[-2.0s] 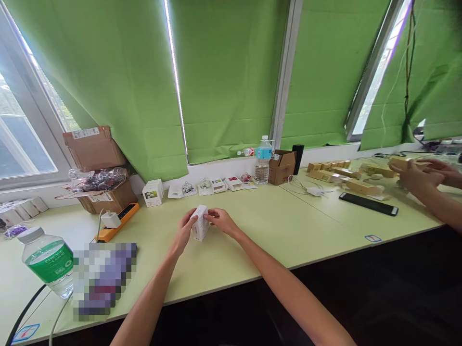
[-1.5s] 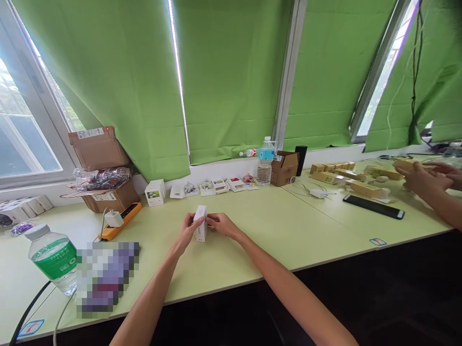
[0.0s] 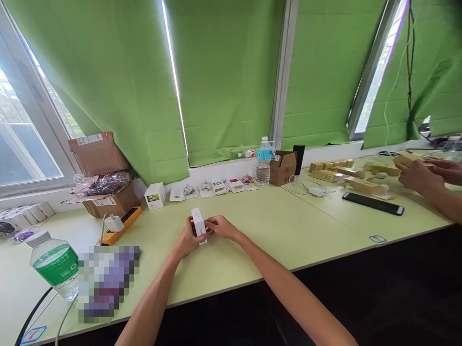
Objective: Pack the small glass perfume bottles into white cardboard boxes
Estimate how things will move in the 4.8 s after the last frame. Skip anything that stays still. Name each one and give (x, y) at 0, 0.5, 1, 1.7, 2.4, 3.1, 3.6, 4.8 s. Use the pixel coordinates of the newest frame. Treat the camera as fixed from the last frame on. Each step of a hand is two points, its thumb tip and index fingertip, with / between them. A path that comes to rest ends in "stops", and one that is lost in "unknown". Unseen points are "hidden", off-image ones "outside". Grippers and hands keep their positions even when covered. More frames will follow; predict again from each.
white perfume box with green picture: (199, 224) (194, 219) (181, 216) (166, 212) (155, 204) stops
right hand: (205, 224)/(202, 228) (207, 226)/(204, 229) (207, 227)/(206, 230) (209, 227)/(208, 231) (207, 231)/(205, 236) (201, 241)/(199, 246) (202, 238)/(201, 243) (208, 225)/(210, 231)

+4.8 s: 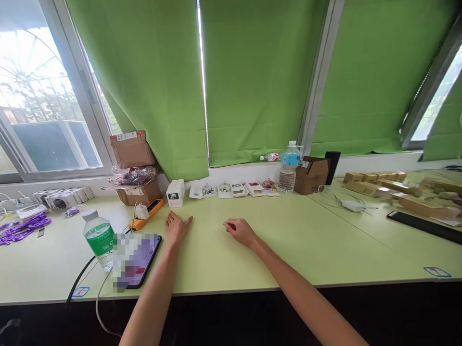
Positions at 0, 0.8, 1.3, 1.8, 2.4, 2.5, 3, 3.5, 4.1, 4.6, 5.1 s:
unfolded white box with red picture: (255, 188) (255, 188) (255, 188) (255, 188) (255, 188) (255, 188) (255, 188) (255, 188) (259, 193) (259, 200) (258, 206)
flat white cardboard insert: (267, 193) (267, 193) (267, 193) (267, 193) (267, 193) (267, 193) (267, 193) (266, 194) (269, 199) (270, 206) (270, 214)
round red glass perfume bottle: (269, 185) (269, 185) (269, 185) (269, 185) (269, 185) (269, 185) (269, 185) (269, 185) (272, 190) (274, 195) (275, 202)
right hand: (227, 225)/(227, 232) (227, 224)/(226, 230) (228, 225)/(226, 230) (238, 221)/(236, 217) (260, 205)/(264, 202) (260, 204)/(265, 200) (257, 200)/(266, 194) (259, 200)/(266, 197) (264, 205)/(271, 203) (266, 213)/(273, 212) (268, 222)/(273, 218)

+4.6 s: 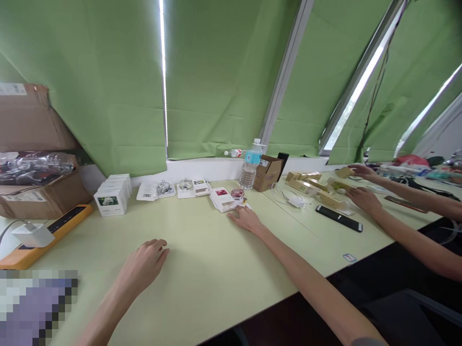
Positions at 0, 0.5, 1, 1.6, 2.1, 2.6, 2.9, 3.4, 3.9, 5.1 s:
unfolded white box with red picture: (222, 199) (222, 207) (219, 216) (217, 216) (214, 218) (194, 230) (178, 239) (172, 242) stops
flat white cardboard insert: (233, 206) (233, 216) (232, 225) (231, 226) (230, 228) (209, 242) (194, 253) (189, 254) stops
round red glass perfume bottle: (238, 194) (239, 203) (237, 210) (237, 211) (235, 213) (218, 224) (203, 234) (198, 235) (200, 234) (213, 219)
left hand: (166, 249)/(167, 250) (166, 248)/(166, 249) (167, 248)/(167, 251) (167, 249)/(168, 252) (168, 249)/(168, 252) (163, 245)/(165, 245) (158, 241)/(157, 243) (154, 247)/(153, 235) stops
right hand: (230, 215)/(235, 212) (232, 227)/(236, 220) (233, 238)/(233, 229) (233, 241)/(233, 227) (226, 247)/(228, 228) (206, 272)/(209, 244) (186, 288)/(193, 254) (204, 258)/(203, 253) (202, 256)/(198, 227) (210, 227)/(215, 220)

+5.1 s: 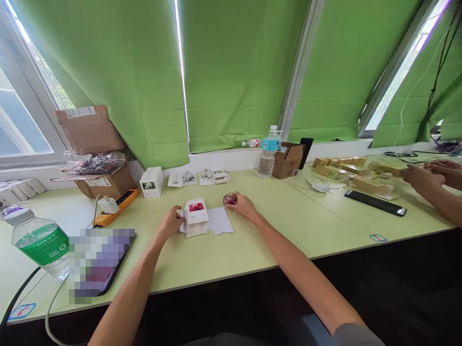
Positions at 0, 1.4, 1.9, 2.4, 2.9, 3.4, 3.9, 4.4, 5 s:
unfolded white box with red picture: (196, 215) (195, 206) (196, 205) (198, 204) (201, 213) (202, 228) (204, 232) stops
flat white cardboard insert: (210, 222) (207, 213) (202, 207) stops
left hand: (182, 218)/(183, 210) (183, 207)/(180, 201) (193, 212)/(189, 206) (197, 210)/(192, 202) (192, 206)/(190, 207) (190, 212)/(183, 226) (198, 222)/(187, 233) stops
right hand: (228, 206)/(233, 201) (210, 210)/(209, 206) (206, 207)/(205, 205) (205, 204)/(203, 207) (208, 211)/(208, 203) (210, 218)/(214, 224) (211, 225)/(217, 229) (208, 220)/(216, 228) (207, 220)/(214, 230)

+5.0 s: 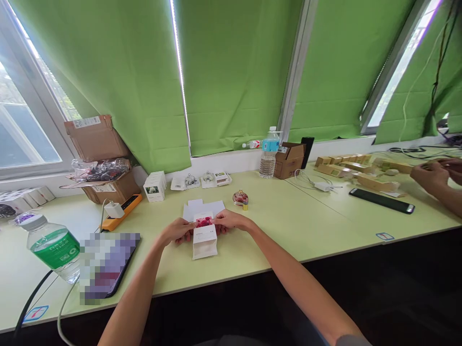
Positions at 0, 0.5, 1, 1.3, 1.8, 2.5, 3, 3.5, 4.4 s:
left hand: (200, 223)/(192, 237) (200, 223)/(192, 237) (200, 225)/(193, 238) (199, 225)/(193, 237) (199, 226)/(192, 236) (199, 222)/(195, 232) (200, 225)/(195, 232) (200, 225)/(195, 231) (195, 212)/(199, 219)

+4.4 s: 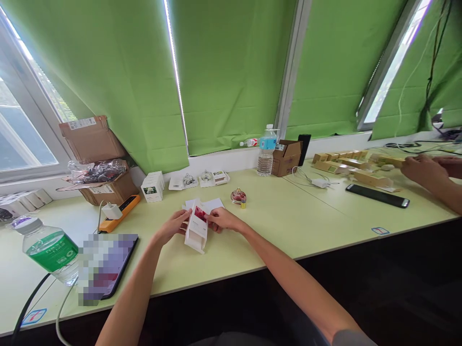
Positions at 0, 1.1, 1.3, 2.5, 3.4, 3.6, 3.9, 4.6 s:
unfolded white box with red picture: (197, 229) (201, 222) (200, 222) (196, 223) (197, 219) (197, 219) (196, 220) (197, 215)
left hand: (192, 211)/(197, 218) (194, 212)/(196, 212) (192, 211)/(193, 208) (198, 215)/(199, 214) (197, 213)/(197, 210) (202, 217)/(197, 206) (202, 219)/(195, 207) (198, 212)/(198, 205)
right hand: (204, 217)/(210, 225) (204, 214)/(203, 216) (204, 214)/(203, 217) (204, 216)/(204, 220) (206, 210)/(207, 217) stops

